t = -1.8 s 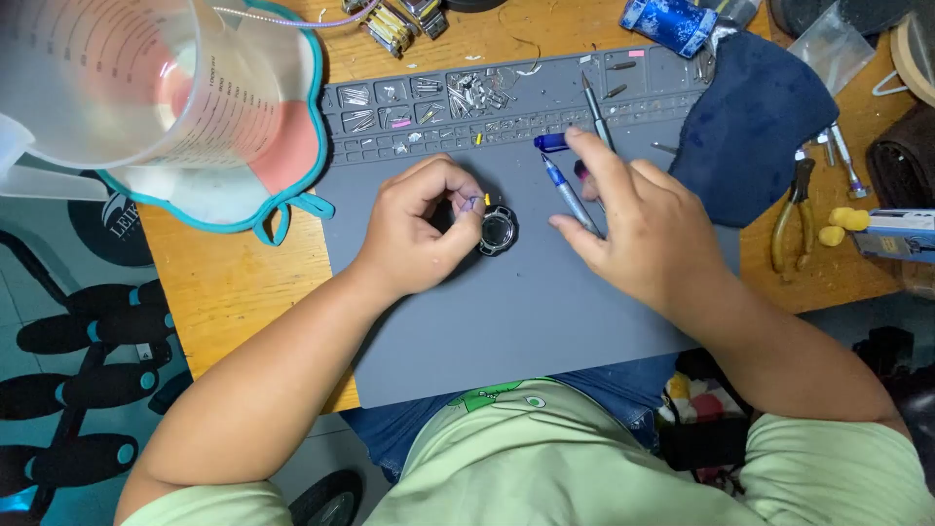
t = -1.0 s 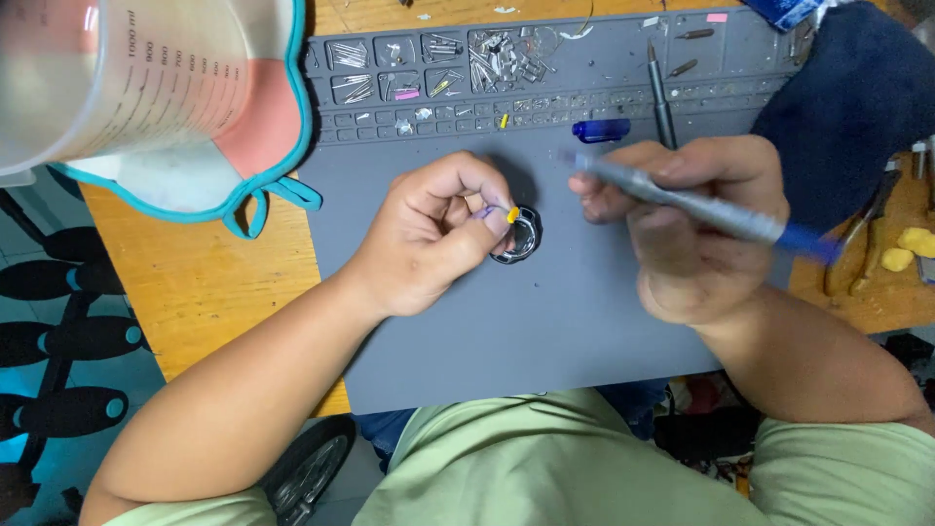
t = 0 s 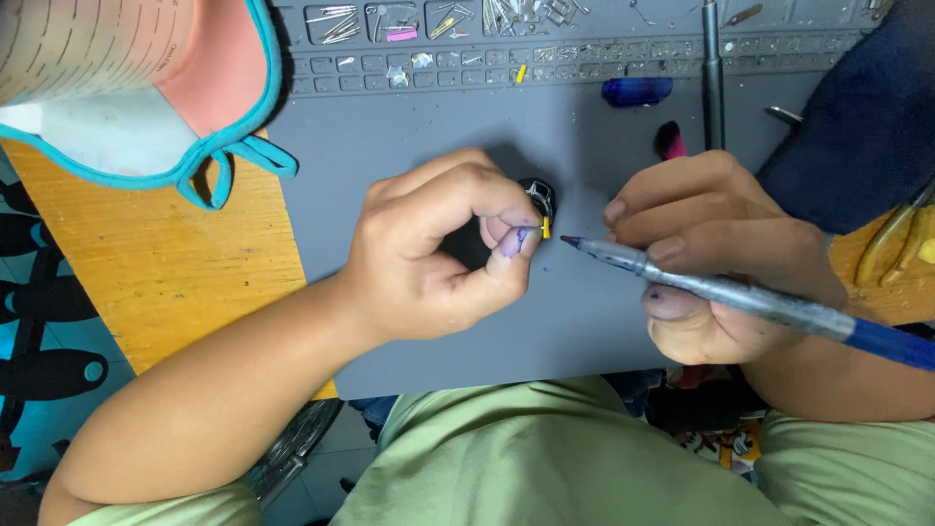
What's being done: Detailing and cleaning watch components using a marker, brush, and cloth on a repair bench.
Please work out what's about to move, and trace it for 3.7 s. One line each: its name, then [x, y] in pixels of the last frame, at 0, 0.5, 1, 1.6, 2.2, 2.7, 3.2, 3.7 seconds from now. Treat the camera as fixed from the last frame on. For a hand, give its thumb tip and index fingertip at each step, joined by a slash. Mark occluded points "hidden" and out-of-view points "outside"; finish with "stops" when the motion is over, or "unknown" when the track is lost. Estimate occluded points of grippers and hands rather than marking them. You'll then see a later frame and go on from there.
blue and silver marker pen: [760, 302] [754, 295] [763, 313] [748, 344] [741, 350] [741, 350] [755, 342] [756, 350]
tiny yellow watch button: [545, 228] [549, 234] [558, 257] stops
left hand: [523, 226]/[527, 231] [525, 227]/[530, 238] [543, 256]/[551, 249] stops
right hand: [663, 285]/[665, 252] [663, 276]/[657, 241] [677, 290]/[615, 252] [669, 319]/[642, 285] [660, 325]/[636, 294] [662, 327]/[638, 295] [671, 323]/[641, 286] [678, 330]/[638, 291]

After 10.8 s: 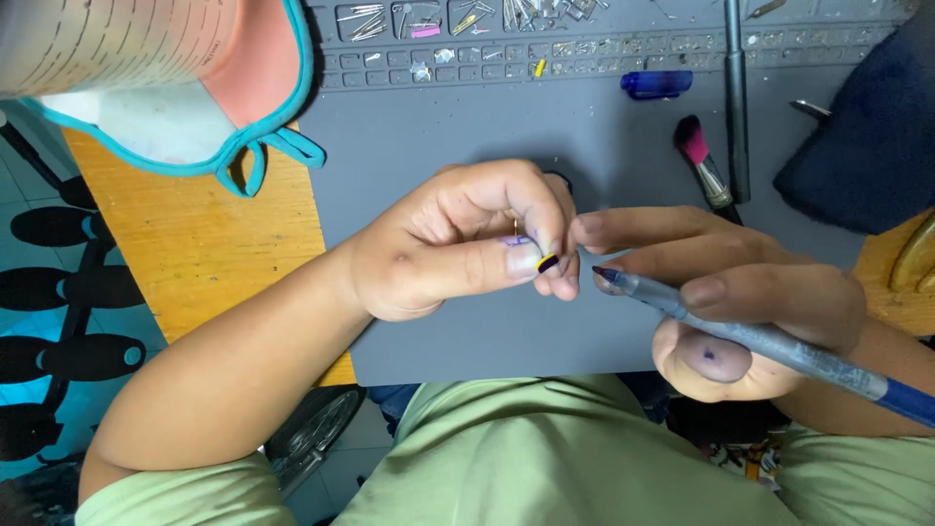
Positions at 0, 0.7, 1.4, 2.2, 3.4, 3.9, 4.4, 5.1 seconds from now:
blue and silver marker pen: [774, 345] [738, 304] [739, 312] [740, 303] stops
tiny yellow watch button: [548, 263] [555, 221] [558, 221] [563, 222] stops
left hand: [535, 257]/[543, 259] [534, 219]/[533, 232] [541, 220]/[537, 228] [545, 223]/[544, 225] stops
right hand: [669, 322]/[689, 285] [655, 280]/[646, 247] [645, 290]/[641, 251] [651, 277]/[644, 243] [649, 284]/[647, 248] [654, 292]/[647, 250] [652, 281]/[649, 247] [655, 277]/[652, 244]

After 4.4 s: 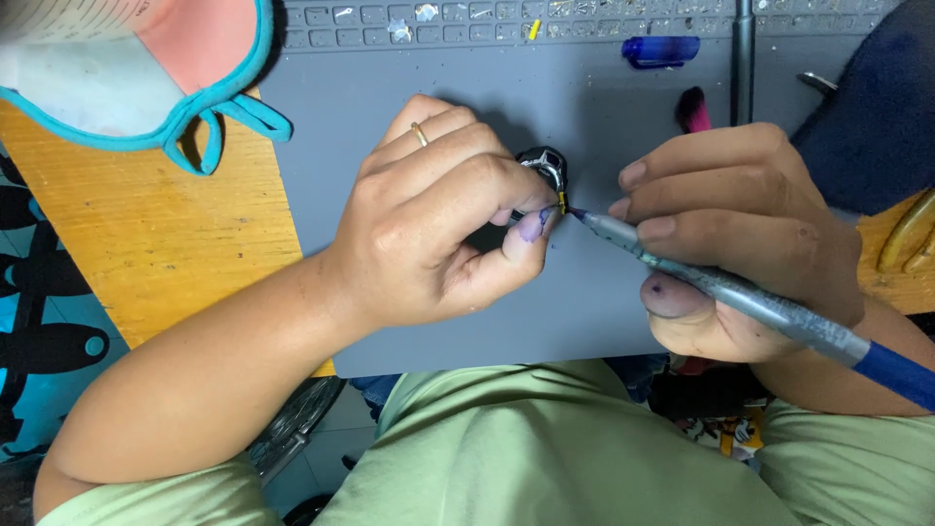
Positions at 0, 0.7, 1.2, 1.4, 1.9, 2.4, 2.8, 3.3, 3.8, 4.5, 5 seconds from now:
blue and silver marker pen: [760, 304] [763, 299] [764, 304] [761, 304] [773, 313] [781, 321] [777, 323] [768, 323] [769, 322] [763, 320] [779, 324]
left hand: [538, 204]/[537, 208] [539, 209]/[540, 209] [543, 191]/[535, 210] [539, 191]/[538, 210] [546, 195]/[532, 211] [545, 196]/[535, 219] [541, 202]/[529, 220] [543, 201]/[523, 227] [542, 204]/[531, 223] [536, 198]/[527, 222] [537, 201]/[524, 229]
right hand: [660, 273]/[656, 233] [662, 268]/[658, 229] [666, 284]/[663, 234] [661, 271]/[656, 232] [654, 281]/[654, 237] [654, 277]/[661, 243] [652, 280]/[659, 247] [645, 280]/[649, 244] [651, 278]/[655, 242] [642, 280]/[644, 242] [666, 283]/[666, 244]

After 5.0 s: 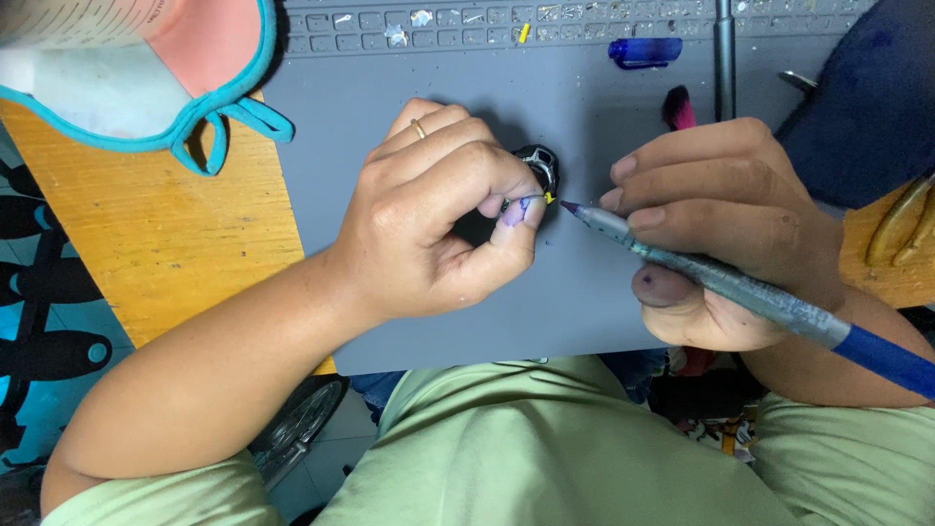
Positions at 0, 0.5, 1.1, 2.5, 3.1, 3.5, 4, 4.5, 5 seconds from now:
blue and silver marker pen: [757, 297] [742, 296] [734, 297] [740, 301] [747, 294] [742, 294] [749, 306] [741, 305] [725, 308]
right hand: [650, 262]/[650, 226] [631, 262]/[640, 226] [627, 265]/[627, 224] [632, 271]/[629, 227] [635, 259]/[642, 219] [636, 257]/[642, 219] [641, 276]/[640, 236] [632, 278]/[635, 231] [624, 288]/[624, 233]

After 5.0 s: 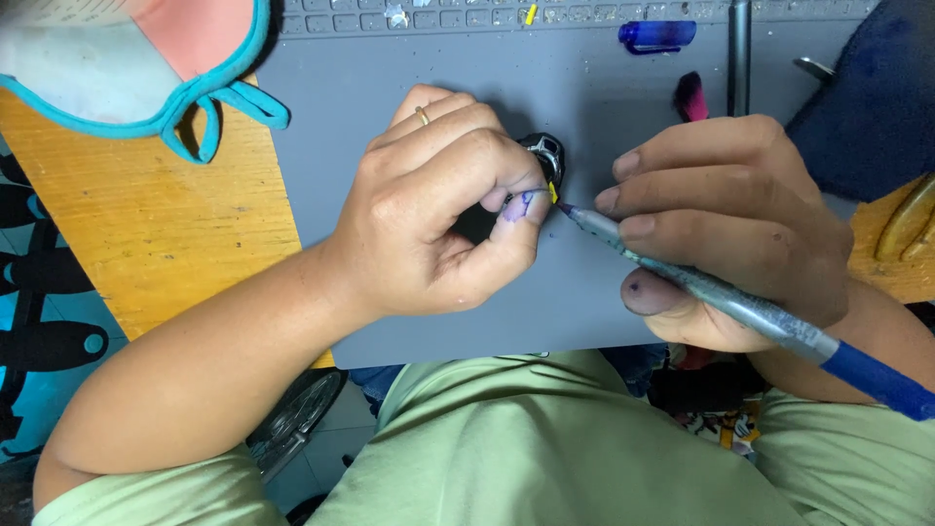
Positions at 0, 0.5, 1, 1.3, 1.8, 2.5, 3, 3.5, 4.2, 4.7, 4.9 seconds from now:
blue and silver marker pen: [741, 307] [746, 306] [743, 307] [749, 305] [754, 299] [751, 300] [754, 294] [804, 262] [695, 137] [664, 212] [664, 212]
tiny yellow watch button: [552, 191] [554, 190] [554, 190] [554, 188] [556, 187] [558, 186] [564, 188] [542, 207] [509, 234] [503, 160] [501, 145]
dark navy cleaning cloth: [875, 96] [875, 96] [875, 96] [875, 96] [875, 96] [875, 96] [875, 96] [875, 96] [875, 96] [875, 96] outside
left hand: [522, 181]/[515, 209] [521, 180]/[514, 208] [526, 177]/[514, 208] [525, 181]/[518, 209] [534, 181]/[533, 200] [534, 181]/[533, 200] [542, 188]/[535, 198] [534, 179]/[529, 181] [487, 238]/[495, 235] [489, 165]/[479, 173] [484, 149]/[481, 158]
right hand: [633, 284]/[635, 226] [631, 278]/[633, 225] [628, 282]/[632, 228] [636, 278]/[638, 224] [640, 261]/[648, 218] [633, 271]/[638, 221] [643, 256]/[649, 216] [723, 244]/[707, 198] [702, 103]/[654, 58] [664, 164]/[603, 150] [824, 73]/[825, 38]

